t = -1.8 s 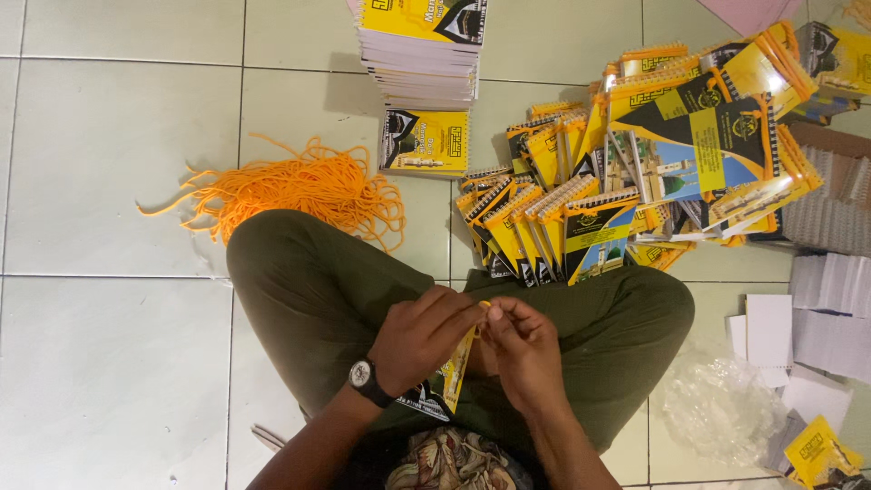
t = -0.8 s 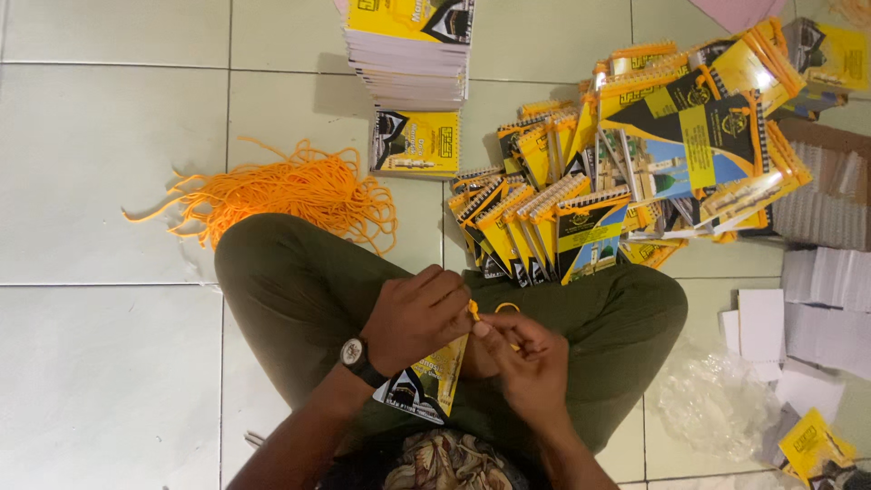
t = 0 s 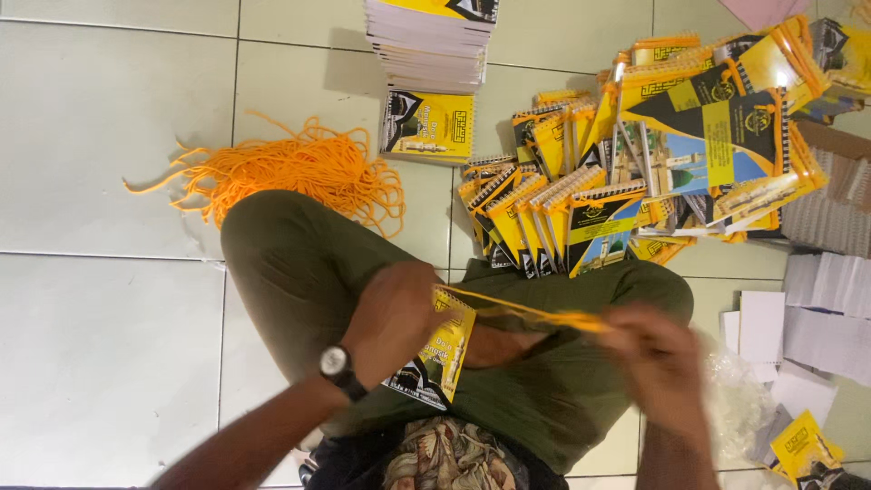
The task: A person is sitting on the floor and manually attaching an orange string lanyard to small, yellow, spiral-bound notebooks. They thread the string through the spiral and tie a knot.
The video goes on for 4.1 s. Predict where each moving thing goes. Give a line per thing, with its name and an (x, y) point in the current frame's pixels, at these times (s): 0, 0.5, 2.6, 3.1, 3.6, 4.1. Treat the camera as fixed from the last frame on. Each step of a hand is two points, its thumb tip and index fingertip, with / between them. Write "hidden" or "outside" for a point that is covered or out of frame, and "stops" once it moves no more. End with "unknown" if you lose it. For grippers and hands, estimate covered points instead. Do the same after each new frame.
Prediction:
yellow spiral notebook: (433, 348) (471, 376) (434, 289) (488, 387) (449, 307) (493, 329)
orange string lanyard: (544, 317) (659, 343) (575, 237) (523, 302) (491, 267) (510, 284)
left hand: (457, 330)/(427, 310) (474, 350)/(483, 339) (413, 243)/(423, 240) (505, 344)/(510, 336) (433, 266)/(437, 261) (464, 280)/(482, 275)
right hand: (603, 341)/(615, 338) outside (799, 260)/(779, 282) (513, 198)/(518, 210) (514, 309)/(508, 301) (560, 293)/(547, 292)

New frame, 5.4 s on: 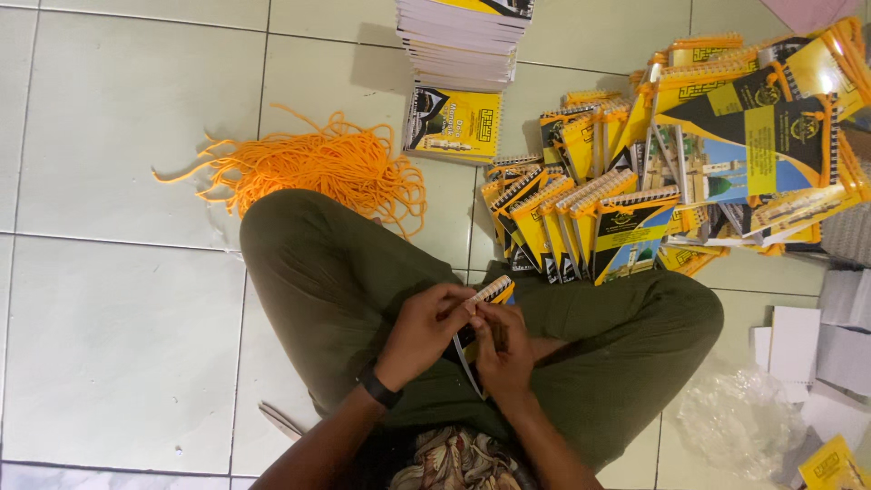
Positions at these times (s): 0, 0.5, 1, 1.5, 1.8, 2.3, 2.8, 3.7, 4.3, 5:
yellow spiral notebook: (485, 327) (493, 328) (491, 334) (500, 325) (504, 321) (493, 324) (614, 255) (710, 144) stops
orange string lanyard: (495, 298) (499, 294) (502, 297) (494, 302) (500, 301) (474, 315) (626, 204) (760, 102) stops
orange string lanyard: hidden hidden hidden hidden hidden hidden hidden (512, 304) (573, 317) (574, 311)
left hand: (470, 307)/(476, 292) (467, 306)/(463, 296) (471, 317)/(479, 316) (467, 318)/(480, 320) (472, 316)/(486, 307) (478, 308)/(469, 316) (472, 245)/(474, 251) (512, 302)/(524, 298) (484, 280)/(473, 297) (473, 139)/(407, 99)
right hand: (478, 323)/(481, 308) (477, 326)/(477, 322) (495, 324)/(493, 333) (480, 333)/(484, 323) (480, 331)/(482, 328) (477, 346)/(472, 358) (642, 291)/(659, 279) (485, 318)/(483, 312) (682, 414)/(665, 396) (702, 370)/(716, 371)

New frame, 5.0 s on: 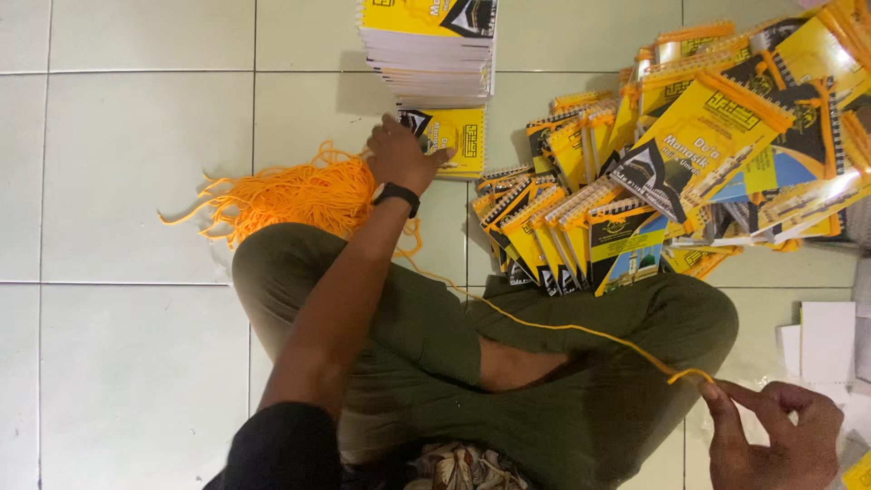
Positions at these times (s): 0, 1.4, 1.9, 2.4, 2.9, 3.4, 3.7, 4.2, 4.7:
yellow spiral notebook: (442, 140) (493, 299) (482, 298) (483, 299) (477, 299) (475, 299) (472, 299) (470, 302) (472, 315)
orange string lanyard: (572, 328) (572, 363) (559, 350) (557, 347) (554, 354) (541, 360) stops
left hand: (458, 158)/(388, 124) (462, 332)/(464, 308) (454, 333)/(453, 303) (451, 335)/(452, 305) (441, 337)/(442, 296) (438, 338)/(439, 299) (438, 337)/(438, 300) (436, 339)/(437, 299) (445, 349)/(439, 308)
right hand: (710, 386)/(724, 387) (561, 353)/(567, 345) (544, 360)/(579, 311) (562, 367)/(585, 313) (553, 369)/(584, 314) (552, 365)/(583, 326) (545, 371)/(577, 320) (550, 371)/(593, 325) (524, 358)/(578, 304)

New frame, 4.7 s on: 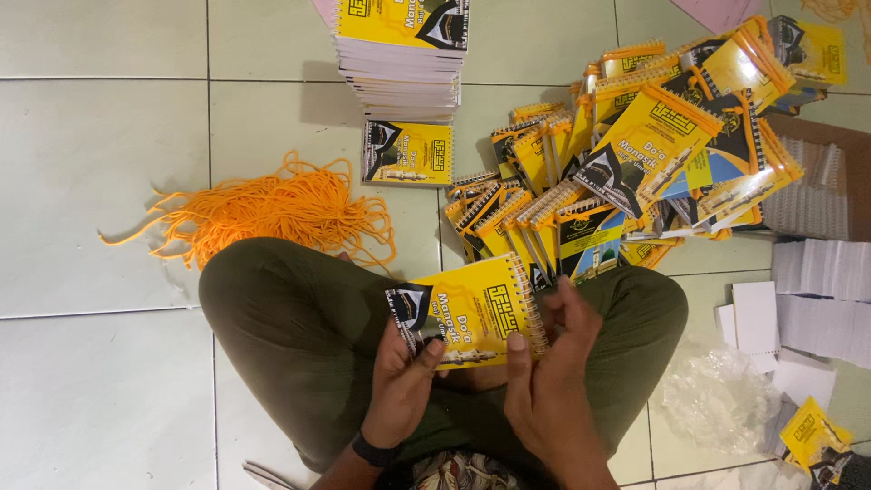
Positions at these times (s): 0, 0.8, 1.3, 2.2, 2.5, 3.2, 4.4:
yellow spiral notebook: (465, 312) (452, 315) (439, 310) (478, 311) (485, 291) (452, 317) (450, 289)
orange string lanyard: (544, 347) (540, 355) (528, 351) (507, 303) (507, 294) (363, 316) (500, 312)
left hand: (441, 347)/(430, 308) (426, 352)/(408, 306) (412, 348)/(395, 298) (465, 280)/(474, 265) (477, 263)/(484, 257) outside (493, 324)/(481, 293)
right hand: (523, 346)/(568, 291) (528, 360)/(568, 295) (533, 360)/(562, 318) (525, 338)/(521, 325) (527, 324)/(524, 310) (632, 327)/(631, 313) (503, 346)/(497, 349)

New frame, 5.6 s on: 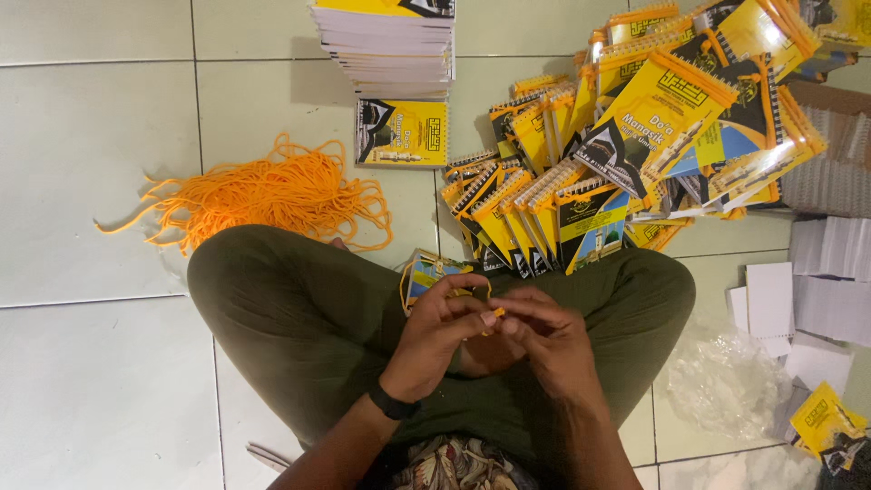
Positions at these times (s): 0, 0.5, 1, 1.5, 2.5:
orange string lanyard: (493, 309) (490, 304) (474, 308) (469, 307) (492, 308)
left hand: (492, 321)/(487, 289) (491, 327)/(496, 316) (489, 339)/(487, 351) (468, 322)/(475, 323) (482, 318)/(491, 314)
right hand: (502, 328)/(495, 309) (509, 316)/(514, 309) (503, 348)/(502, 350) (486, 319)/(484, 319) (503, 319)/(494, 315)

